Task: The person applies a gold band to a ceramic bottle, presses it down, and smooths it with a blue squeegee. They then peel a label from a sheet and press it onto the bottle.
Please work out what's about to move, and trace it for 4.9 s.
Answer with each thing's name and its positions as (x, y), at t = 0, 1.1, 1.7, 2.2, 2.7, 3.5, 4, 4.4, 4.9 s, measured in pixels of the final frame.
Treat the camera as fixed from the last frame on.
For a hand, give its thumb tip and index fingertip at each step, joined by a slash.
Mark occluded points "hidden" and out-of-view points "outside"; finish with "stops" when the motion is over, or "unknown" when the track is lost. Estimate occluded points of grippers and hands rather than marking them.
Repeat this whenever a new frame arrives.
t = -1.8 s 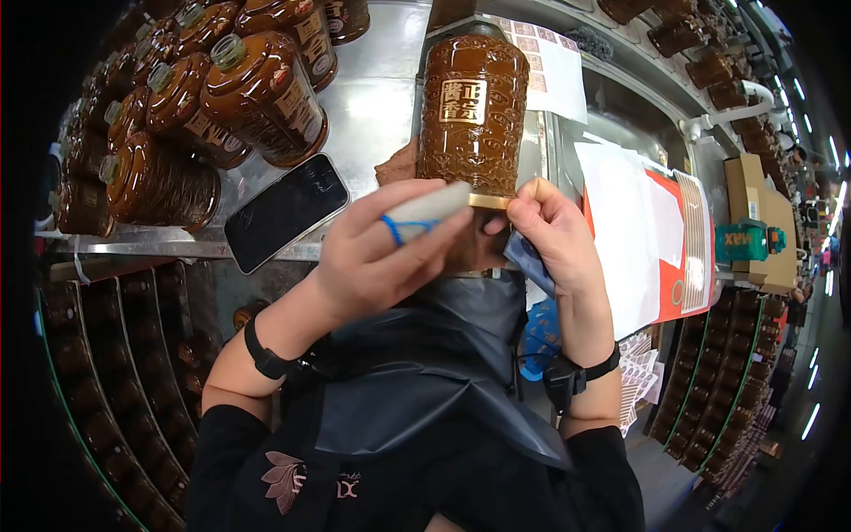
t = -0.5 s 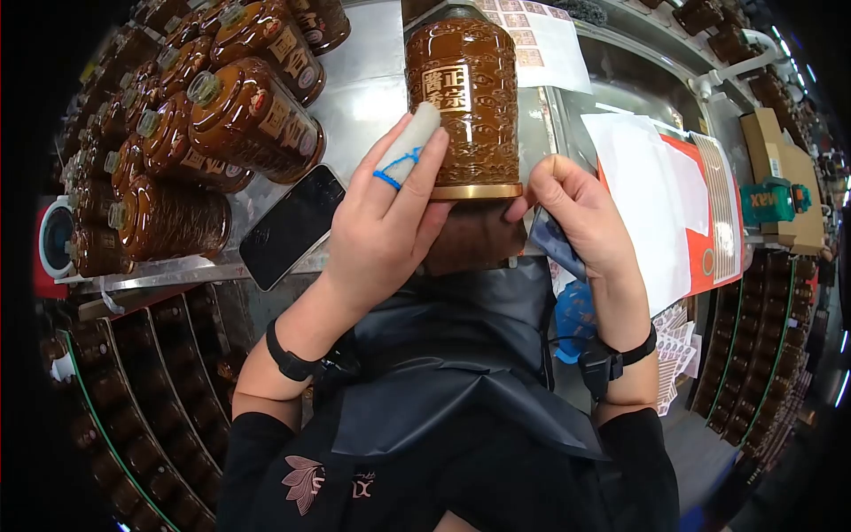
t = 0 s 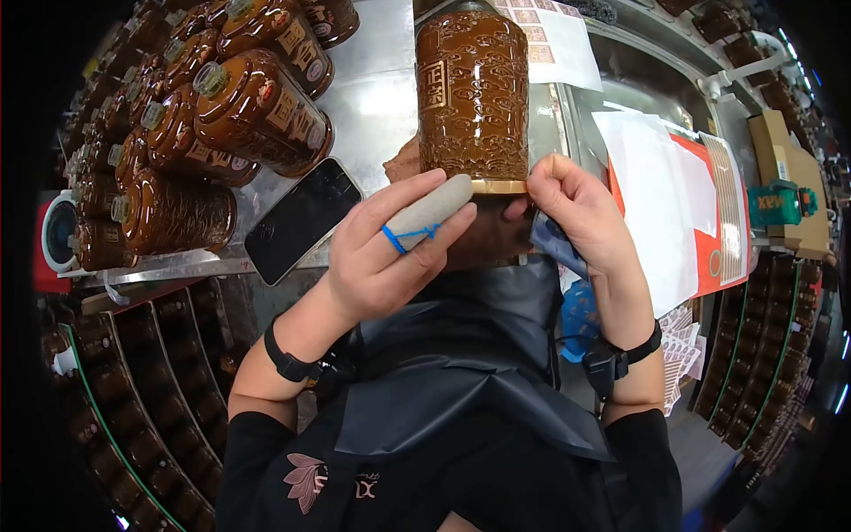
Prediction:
left hand: (429, 226)/(460, 201) (442, 220)/(479, 199) (436, 205)/(473, 173) (441, 228)/(477, 202) (429, 227)/(454, 196) (430, 237)/(467, 211) (435, 229)/(478, 209) (457, 222)/(505, 209) (486, 220)/(535, 201)

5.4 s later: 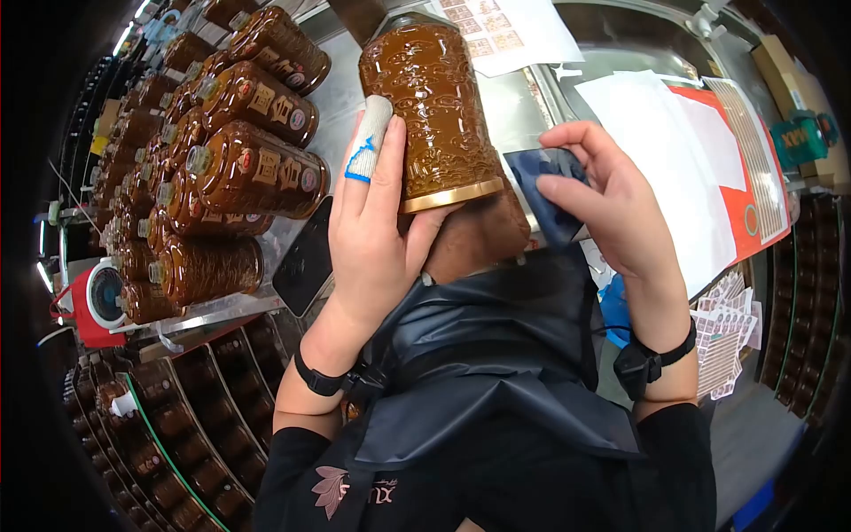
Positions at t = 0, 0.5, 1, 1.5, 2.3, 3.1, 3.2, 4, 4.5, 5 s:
blue squeegee: (547, 190) (511, 174) (506, 154) (491, 203) (484, 223) (499, 210) (493, 217) (486, 219) (485, 206) (480, 225)
left hand: (443, 200)/(398, 120) (438, 199)/(382, 125) (439, 201)/(384, 124) (435, 207)/(386, 126) (433, 214)/(394, 127) (434, 204)/(383, 129) (434, 204)/(382, 129) (436, 203)/(383, 127) (435, 205)/(382, 127) (429, 203)/(374, 131)
right hand: (544, 166)/(539, 146) (487, 188)/(483, 150) (479, 168)/(477, 141) (501, 229)/(479, 205) (507, 242)/(474, 211) (529, 227)/(485, 198) (528, 226)/(482, 199) (513, 226)/(476, 202) (505, 231)/(474, 199) (503, 241)/(473, 220)

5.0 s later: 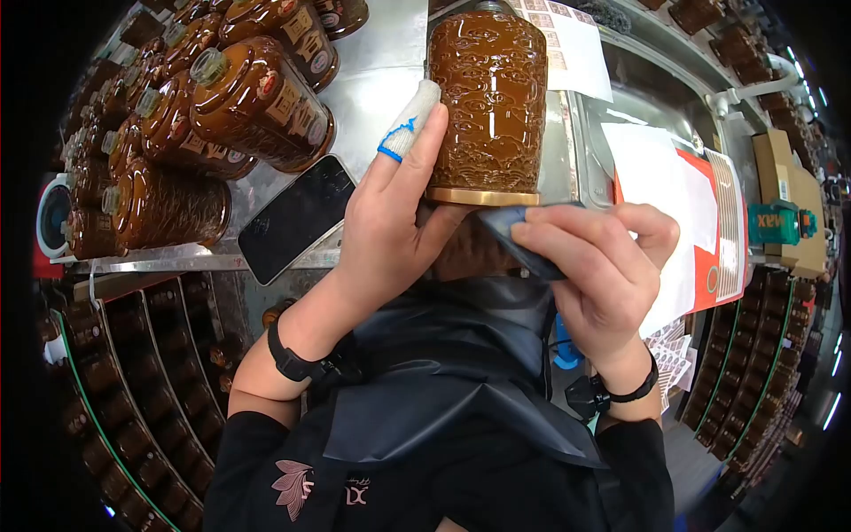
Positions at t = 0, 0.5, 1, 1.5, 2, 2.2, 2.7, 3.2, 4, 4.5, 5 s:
blue squeegee: (528, 235) (545, 224) (546, 226) (537, 231) (550, 228) (553, 226) (566, 220) (571, 220) (581, 223) (583, 223) (551, 228)
left hand: (461, 196)/(446, 104) (475, 191)/(523, 110) (468, 188)/(520, 113) (476, 186)/(526, 107) (475, 187)/(516, 108) (471, 189)/(510, 107) (470, 194)/(490, 103) (459, 193)/(466, 102) (471, 190)/(521, 106) (454, 193)/(456, 97) (485, 194)/(538, 111)
right hand: (542, 256)/(528, 230) (561, 237)/(544, 217) (561, 238)/(545, 212) (551, 239)/(544, 217) (558, 234)/(555, 215) (560, 230)/(561, 214) (577, 228)/(568, 202) (550, 219)/(566, 195) (561, 214)/(572, 200) (567, 215)/(578, 200) (560, 240)/(555, 211)

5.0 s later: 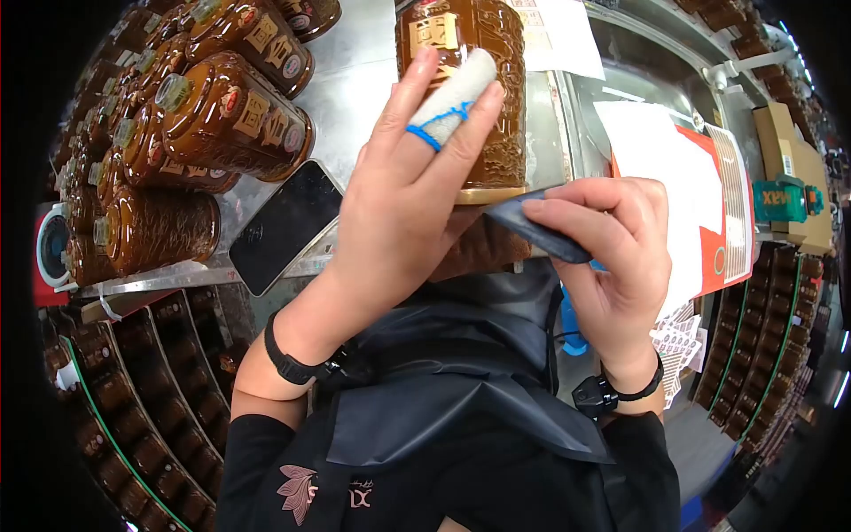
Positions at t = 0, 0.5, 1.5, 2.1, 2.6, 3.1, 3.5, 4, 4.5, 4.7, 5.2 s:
blue squeegee: (539, 223) (543, 228) (515, 222) (517, 243) (524, 235) (524, 223) (551, 233) (540, 235) (536, 244) (546, 223) (541, 230)
left hand: (467, 189)/(513, 96) (447, 177)/(479, 93) (445, 183)/(469, 92) (444, 188)/(463, 92) (437, 195)/(450, 94) (474, 183)/(508, 92) (450, 185)/(476, 92) (439, 191)/(447, 94) (437, 194)/(438, 95) (455, 188)/(484, 85) (472, 185)/(501, 96)
right hand: (550, 235)/(541, 205) (558, 241)/(535, 216) (538, 245)/(515, 211) (541, 252)/(519, 226) (543, 245)/(519, 223) (532, 244)/(509, 220) (545, 250)/(524, 224) (544, 250)/(522, 228) (550, 252)/(523, 231) (556, 235)/(529, 208) (543, 246)/(522, 219)

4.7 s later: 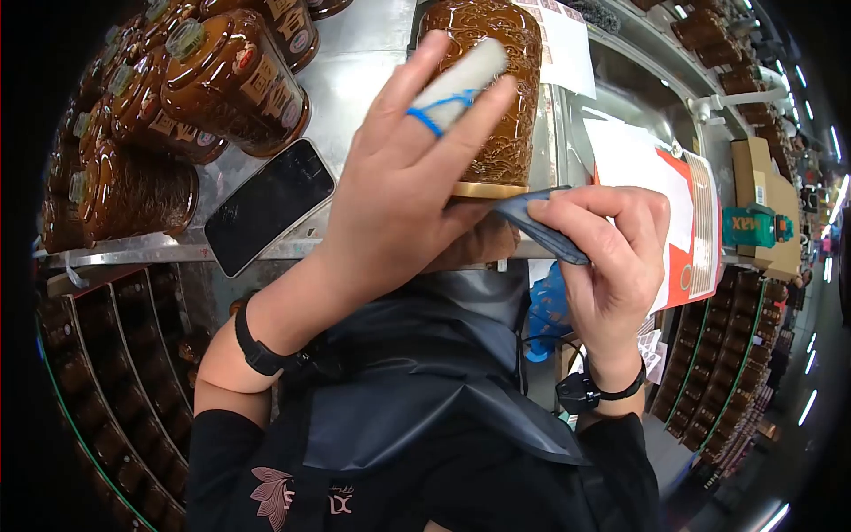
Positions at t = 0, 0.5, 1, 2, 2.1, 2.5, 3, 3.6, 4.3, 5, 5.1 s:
brown embossed ceramic bottle with gold band: (477, 96) (477, 98) (476, 98) (477, 99) (477, 99) (473, 96) (479, 98) (476, 99) (475, 96) (488, 94) (496, 92)
blue squeegee: (545, 222) (540, 228) (537, 236) (546, 245) (556, 234) (523, 245) (531, 233) (520, 230) (517, 229) (502, 212) (521, 208)
left hand: (456, 181)/(509, 86) (472, 180)/(520, 99) (466, 181)/(505, 94) (436, 183)/(439, 78) (435, 183)/(435, 76) (428, 185)/(409, 85) (475, 178)/(509, 88) (471, 174)/(498, 89) (472, 174)/(497, 91) (456, 159)/(497, 87) (468, 161)/(501, 84)
right hand: (551, 235)/(534, 206) (539, 243)/(526, 215) (528, 253)/(518, 228) (546, 259)/(536, 227) (551, 250)/(543, 214) (537, 257)/(518, 230) (534, 259)/(527, 222) (517, 265)/(509, 217) (514, 267)/(500, 217) (505, 258)/(500, 212) (509, 257)/(515, 216)

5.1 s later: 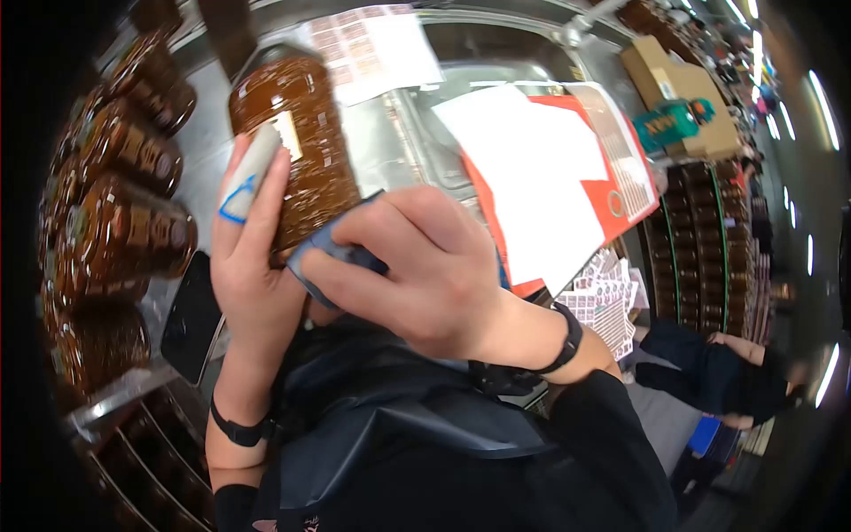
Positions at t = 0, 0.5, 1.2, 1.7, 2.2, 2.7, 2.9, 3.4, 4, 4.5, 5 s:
brown embossed ceramic bottle with gold band: (295, 150) (299, 152) (283, 158) (280, 158) (283, 157) (284, 158) (287, 157) (301, 150) (307, 151) (298, 147) (293, 147)
blue squeegee: (340, 249) (359, 255) (369, 259) (361, 257) (425, 215) (446, 215) (406, 239) (372, 228) (356, 256) (353, 265) (350, 250)
left hand: (306, 218)/(290, 145) (312, 223)/(289, 144) (306, 240)/(269, 158) (303, 236)/(269, 158) (303, 250)/(239, 172) (328, 234)/(302, 141) (323, 237)/(303, 145) (307, 226)/(282, 146) (308, 230)/(274, 145) (313, 226)/(293, 144) (314, 229)/(286, 148)
right hand: (356, 292)/(330, 262) (366, 290)/(351, 255) (394, 282)/(354, 252) (384, 280)/(342, 254) (410, 227)/(421, 188) (422, 219)/(433, 191) (385, 246)/(396, 209) (361, 242)/(373, 209) (373, 269)/(362, 236) (366, 281)/(337, 256) (366, 260)/(335, 236)

